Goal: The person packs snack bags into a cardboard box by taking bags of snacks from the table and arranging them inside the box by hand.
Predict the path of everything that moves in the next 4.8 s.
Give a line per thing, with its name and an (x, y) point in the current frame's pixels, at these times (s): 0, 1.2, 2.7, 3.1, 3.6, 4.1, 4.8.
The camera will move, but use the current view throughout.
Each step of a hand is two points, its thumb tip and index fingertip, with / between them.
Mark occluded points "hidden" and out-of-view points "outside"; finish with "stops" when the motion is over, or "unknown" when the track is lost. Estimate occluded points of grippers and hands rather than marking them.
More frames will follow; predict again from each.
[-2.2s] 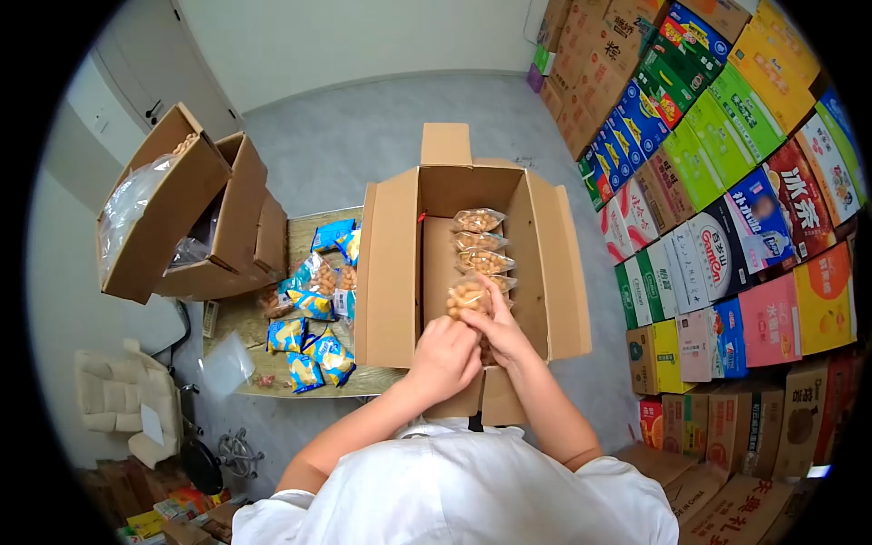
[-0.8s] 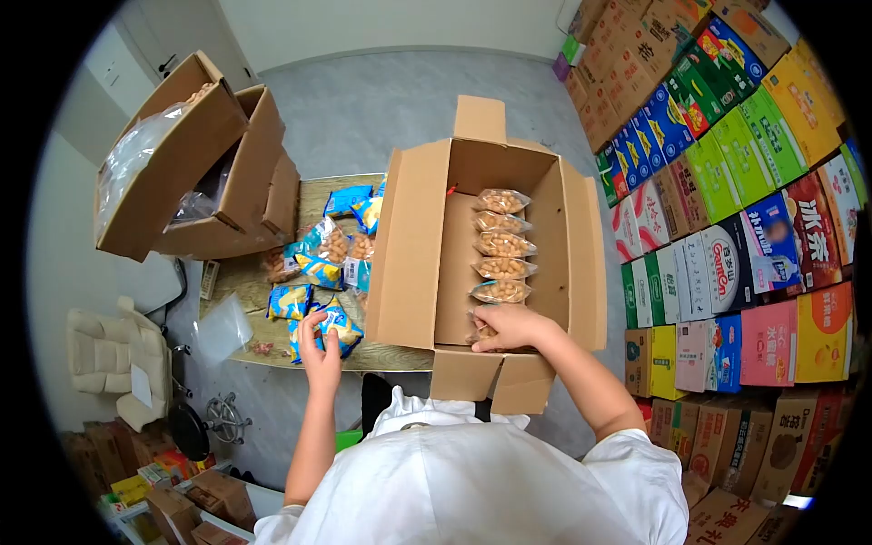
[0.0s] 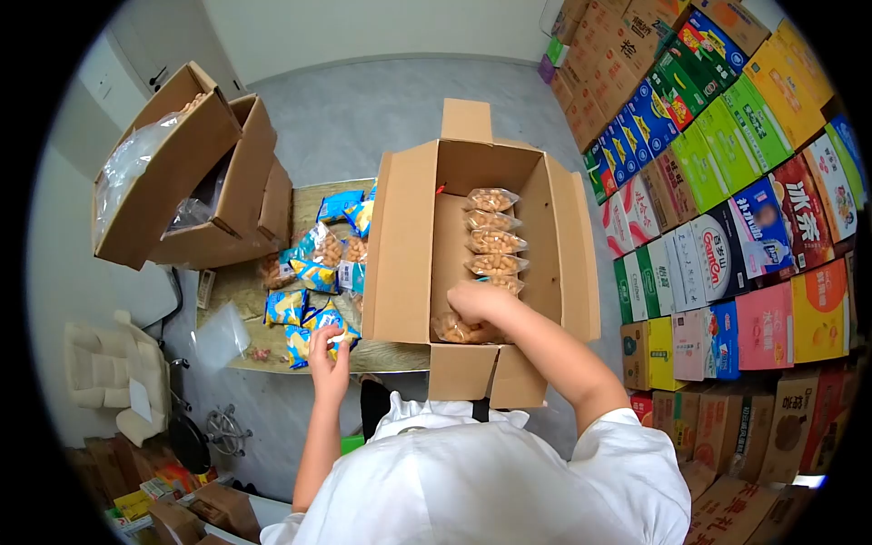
clear bag of round snacks: (458, 327) (465, 315) (473, 331) (462, 332) (466, 332) (466, 324) (492, 324)
blue and yellow chip bag: (331, 328) (331, 328) (335, 331) (332, 328) (330, 327) (318, 332) (370, 274)
left hand: (341, 343)/(340, 334) (350, 346)/(348, 338) (348, 349)/(324, 349) (348, 333)/(334, 347) (330, 341)/(326, 346) (310, 343)/(307, 344) (336, 300)/(340, 284)
right hand: (468, 320)/(462, 317) (489, 307)/(490, 302) (451, 295)/(451, 287) (450, 344)/(451, 316) (457, 338)/(432, 320) (454, 321)/(459, 313) (515, 333)/(503, 319)

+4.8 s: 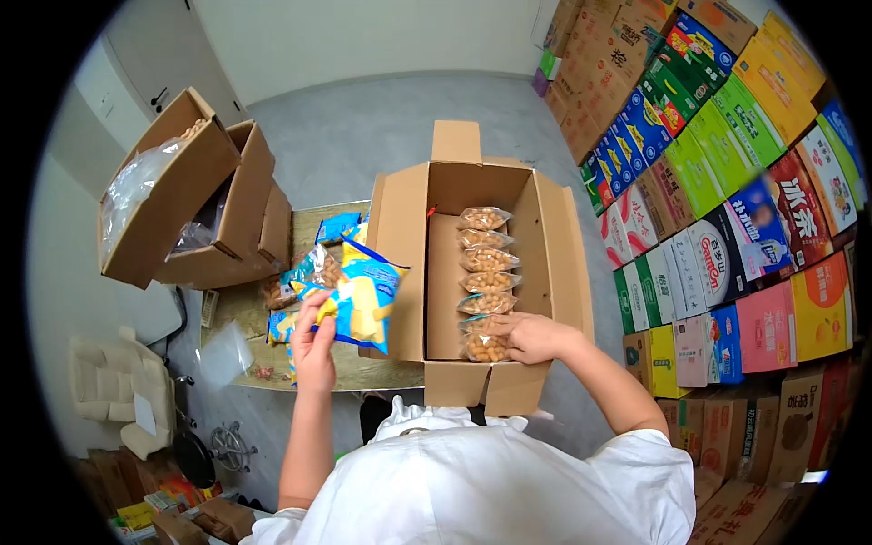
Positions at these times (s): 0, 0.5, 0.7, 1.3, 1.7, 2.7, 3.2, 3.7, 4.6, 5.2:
blue and yellow chip bag: (361, 296) (448, 313) (451, 328) (439, 324) (450, 348) stops
blue and yellow chip bag: (293, 362) (293, 362) (293, 362) (293, 362) (293, 362) (313, 365) (329, 318) (458, 291) (438, 315) (444, 315)
left hand: (330, 320)/(334, 305) (443, 306)/(440, 305) (447, 311)/(439, 313) (398, 318)/(395, 313) (315, 341)/(305, 335) (320, 381)/(297, 370) (311, 340)/(326, 307) (405, 285)/(418, 274) (357, 307)/(355, 297) (291, 321)/(274, 315)
right hand: (507, 349)/(496, 336) (470, 345)/(470, 339) (472, 347)/(466, 340) (455, 339)/(436, 313) (458, 341)/(448, 332) (453, 315)/(435, 302) (423, 292)/(418, 237) (474, 313)/(463, 288) (446, 311)/(446, 310) (458, 341)/(441, 325)

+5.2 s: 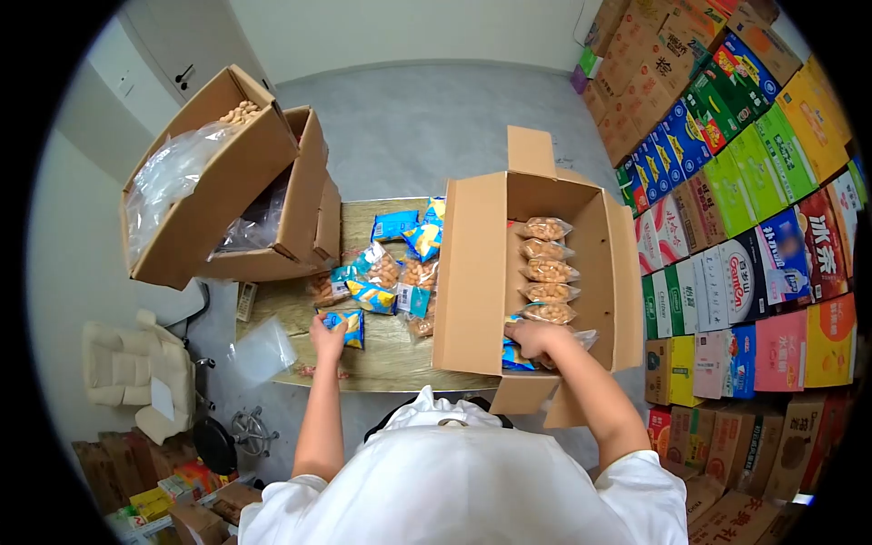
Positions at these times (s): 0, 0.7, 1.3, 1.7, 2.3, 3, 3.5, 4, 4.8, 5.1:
blue and yellow chip bag: (342, 327) (343, 325) (344, 330) (422, 281) (540, 283) (497, 315) (522, 307) stops
left hand: (345, 321)/(324, 314) (358, 332)/(312, 306) (344, 335)/(311, 315) (427, 296)/(401, 270) (522, 346)/(527, 329) (509, 361)/(520, 355) (527, 346)/(526, 342) stops
right hand: (524, 352)/(505, 334) (515, 350)/(504, 337) (535, 314)/(534, 304) (467, 343)/(483, 282) (538, 284)/(539, 270) (499, 332)/(499, 299) (576, 293)/(571, 279) (829, 378)/(836, 364) unknown

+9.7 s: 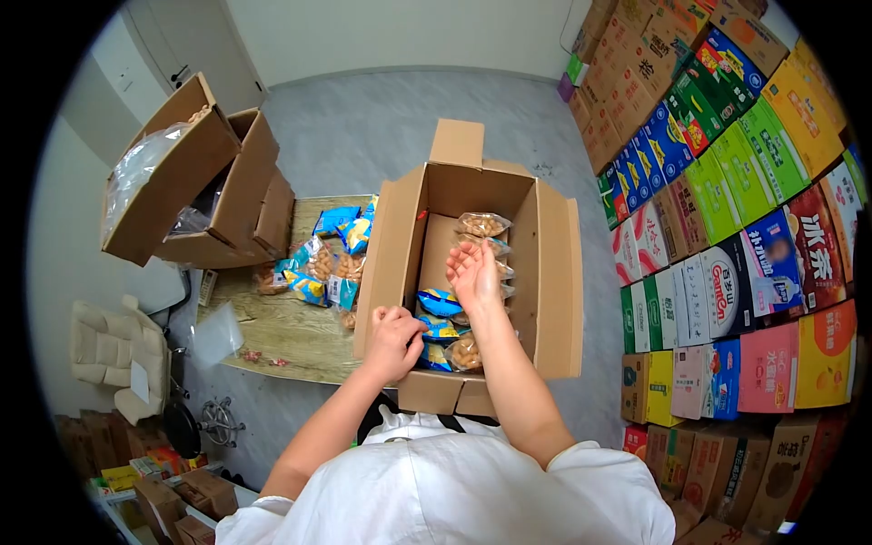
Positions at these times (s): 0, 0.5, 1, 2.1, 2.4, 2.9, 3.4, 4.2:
blue and yellow chip bag: (439, 302) (439, 302) (439, 302) (421, 308) (424, 311) (429, 312) stops
left hand: (419, 335)/(423, 332) (417, 335)/(422, 332) (417, 335)/(421, 331) (415, 332)/(419, 330) (416, 335)/(421, 332) (420, 338)/(420, 335) (406, 344)/(413, 341) (403, 346)/(412, 342)
right hand: (486, 241)/(464, 247) (482, 240)/(462, 247) (468, 241)/(454, 249) (409, 307)/(429, 293) (411, 311)/(430, 305) (418, 295)/(431, 286) (439, 300)/(444, 290) (449, 282)/(457, 293)

